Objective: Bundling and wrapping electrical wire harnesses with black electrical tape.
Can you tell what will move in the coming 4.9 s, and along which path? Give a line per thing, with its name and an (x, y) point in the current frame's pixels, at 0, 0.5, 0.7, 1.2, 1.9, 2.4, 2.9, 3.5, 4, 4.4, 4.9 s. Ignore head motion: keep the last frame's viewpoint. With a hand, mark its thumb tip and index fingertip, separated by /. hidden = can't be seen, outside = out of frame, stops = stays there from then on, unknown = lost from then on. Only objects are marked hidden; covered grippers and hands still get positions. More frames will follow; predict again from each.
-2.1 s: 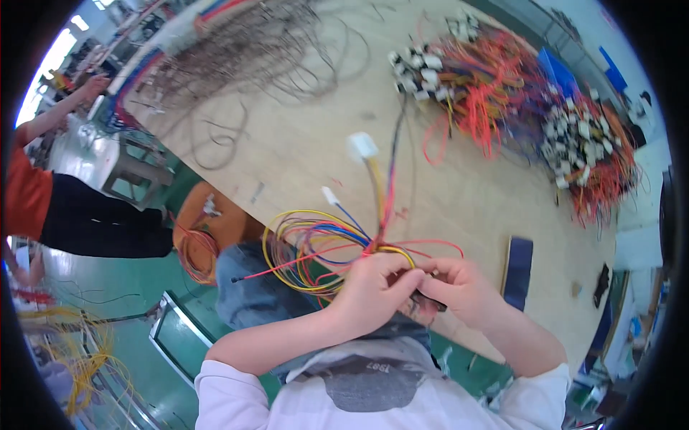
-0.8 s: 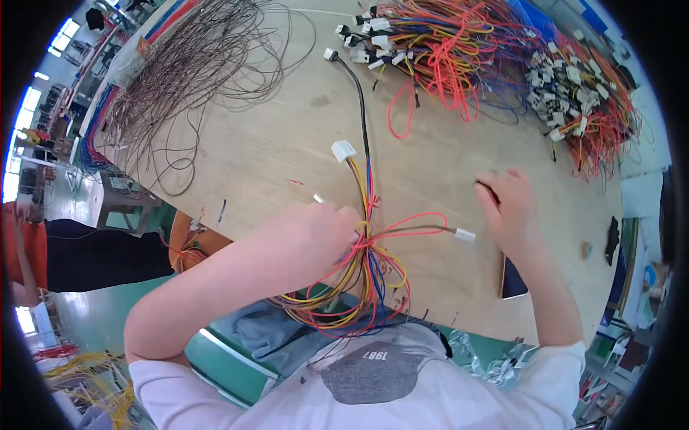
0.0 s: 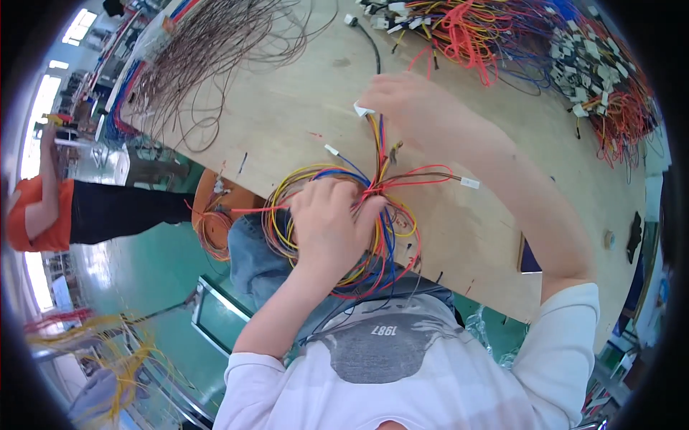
multicolored wire harness with black-taped branch: (361, 210) (323, 209) (316, 211) (255, 284) (263, 285) (257, 277) (323, 308) outside hidden hidden hidden
coiled multicolored wire harness with white connectors: (219, 228) (219, 228) (219, 228) (219, 228) (219, 228) (219, 228) (219, 228) (219, 228) (219, 228) (236, 228) (176, 224)
left hand: (380, 205)/(357, 197) (377, 214)/(345, 206) (364, 228)/(345, 218) (262, 284)/(273, 266) (260, 275)/(260, 297) (261, 255)/(261, 274) (299, 292)/(297, 264) (502, 17)/outside (239, 232)/(240, 231) (222, 212)/(217, 205) (161, 232)/(161, 227)
right hand: (384, 119)/(361, 105) (399, 158)/(401, 150) (398, 183)/(399, 173) (331, 239)/(328, 220) (309, 223)/(300, 213) (266, 301)/(201, 264) (318, 275)/(322, 249) outside outside outside (492, 100)/(481, 62)

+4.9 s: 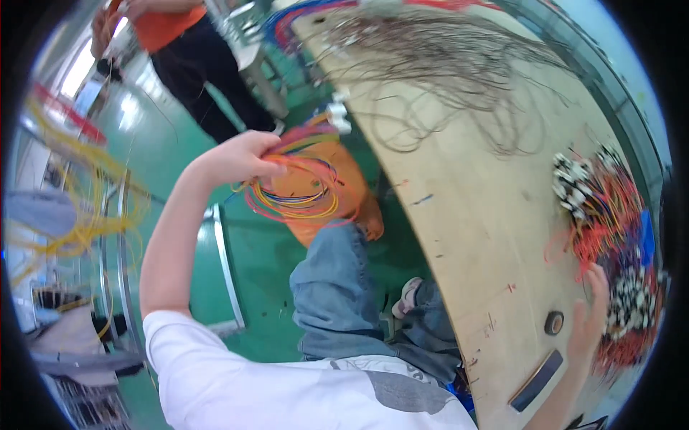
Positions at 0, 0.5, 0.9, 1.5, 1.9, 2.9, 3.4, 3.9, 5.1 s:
coiled multicolored wire harness with white connectors: (296, 177) (481, 260) (491, 268) (490, 265) (489, 257) (483, 250) (502, 261) stops
black electrical tape roll: (553, 322) (553, 322) (553, 322) (553, 322) (553, 322) (553, 318) (527, 355) (506, 374) (507, 366)
left hand: (283, 174)/(281, 166) (460, 316)/(479, 287) (471, 328)/(486, 320) (481, 310)/(484, 300) (496, 293)/(508, 286) (471, 349)/(491, 335) (500, 359)/(511, 348) (494, 341)/(491, 337) (501, 329)/(501, 325)
right hand: (582, 299)/(592, 274) (532, 364)/(545, 347) (510, 339)/(522, 321) (514, 308)/(523, 296) (480, 340)/(490, 327) (537, 328)/(547, 324) (496, 375)/(515, 362) (492, 362)/(484, 369) (498, 348)/(492, 361)

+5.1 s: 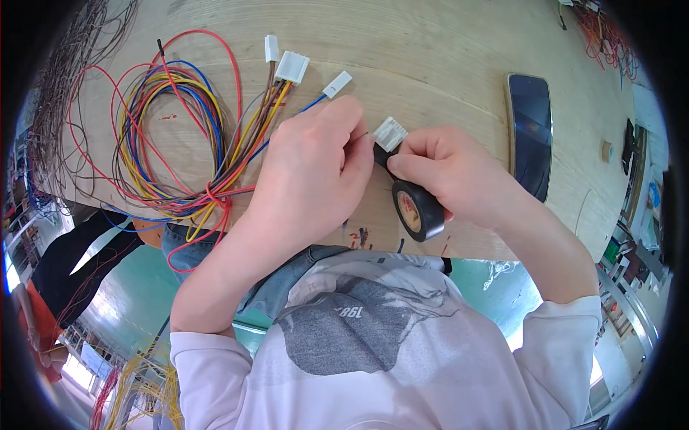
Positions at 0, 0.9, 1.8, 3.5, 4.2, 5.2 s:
coiled multicolored wire harness with white connectors: (185, 140) (186, 143) (160, 151) (112, 207) (94, 215) (123, 189)
black electrical tape roll: (417, 209) (414, 207) (390, 211) (214, 193) (146, 270) (312, 319)
left hand: (360, 144)/(348, 144) (363, 134)/(346, 136) (361, 155)/(363, 129) (346, 227)/(339, 107) (314, 294)/(326, 144) (345, 262)/(350, 257)
right hand: (396, 164)/(410, 187) (399, 153)/(408, 177) (391, 163)/(395, 178) (374, 214)/(370, 189) (372, 237)/(380, 207) (355, 186)/(349, 170)

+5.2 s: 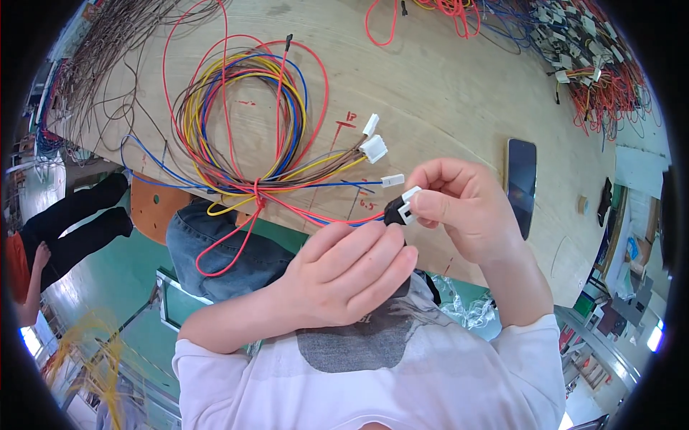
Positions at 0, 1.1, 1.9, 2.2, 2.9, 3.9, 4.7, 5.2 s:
coiled multicolored wire harness with white connectors: (245, 129) (236, 132) (241, 148) (234, 152) (248, 151) (249, 162) (254, 165) (256, 165)
black electrical tape roll: (396, 282) (359, 190) (332, 162) (374, 282) (381, 190) (349, 212) (347, 246) (375, 188)
left hand: (386, 264)/(405, 252) (389, 235)/(356, 203) (357, 193)/(366, 174) (344, 236)/(374, 230) (388, 236)/(374, 218) (363, 275)/(380, 188) (355, 314)/(376, 191) (393, 259)/(382, 153)
right hand: (415, 199)/(408, 188) (397, 213)/(395, 196) (406, 241)/(408, 209) (414, 225)/(409, 195) (420, 200)/(414, 183) (433, 209)/(453, 196) (449, 194)/(457, 196) (428, 243)/(445, 222)

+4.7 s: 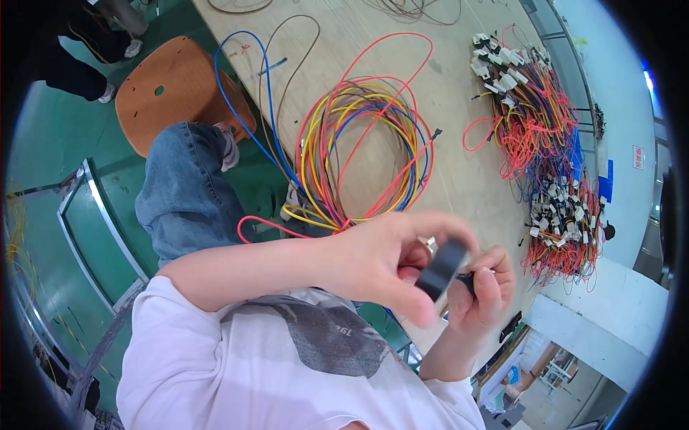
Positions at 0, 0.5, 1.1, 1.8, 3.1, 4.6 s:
black electrical tape roll: (440, 270) (451, 242) (441, 227) (431, 239) (432, 226) (439, 222)
left hand: (439, 317)/(469, 246) (442, 291)/(464, 225) (420, 268)/(445, 195) (429, 270)/(450, 197) (445, 271)/(456, 188) (437, 270)/(447, 183)
right hand: (481, 267)/(482, 270) (485, 287)/(480, 281) (495, 280)/(490, 278) (500, 280)/(495, 278) (446, 268)/(453, 260) (502, 282)/(485, 273)

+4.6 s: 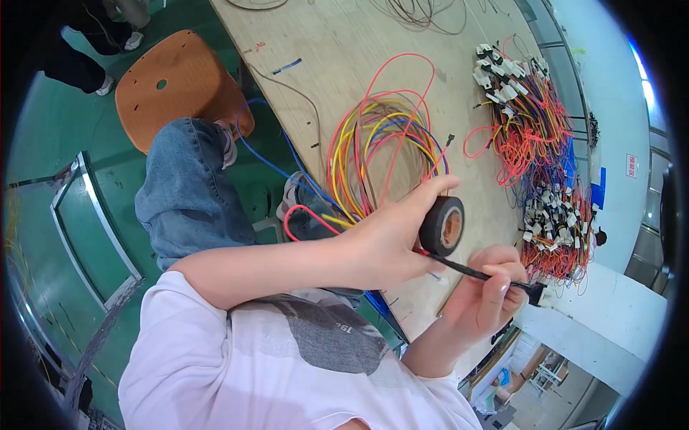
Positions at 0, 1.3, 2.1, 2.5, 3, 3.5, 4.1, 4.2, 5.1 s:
coiled multicolored wire harness with white connectors: (382, 167) (391, 181) (398, 179) (408, 186) (397, 182) (423, 184) (462, 209) (458, 206) (431, 195)
black electrical tape roll: (442, 225) (451, 251) (457, 234) (441, 232) (452, 234) (421, 247) (415, 261) (400, 259) hidden
left hand: (440, 271)/(451, 188) (445, 288)/(454, 219) (447, 281)/(461, 209) (461, 291)/(470, 225) (453, 282)/(468, 214) (431, 276)/(440, 217) (412, 306)/(431, 260) (419, 257)/(426, 236) (404, 239)/(404, 235)
right hand: (504, 282)/(487, 274) (537, 321)/(520, 298) (560, 329)/(538, 309) (581, 282)/(561, 284) (582, 313)/(555, 303) (576, 302)/(556, 290) (564, 208)/(552, 221) (565, 211)/(551, 229) (411, 266)/(411, 255)

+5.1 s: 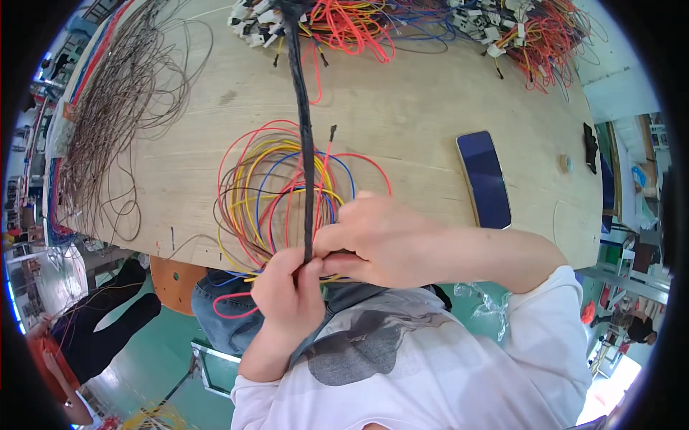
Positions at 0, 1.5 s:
coiled multicolored wire harness with white connectors: (289, 204) (269, 192)
left hand: (307, 256)/(307, 252) (343, 255)/(346, 234)
right hand: (331, 271)/(330, 259) (375, 214)/(369, 202)

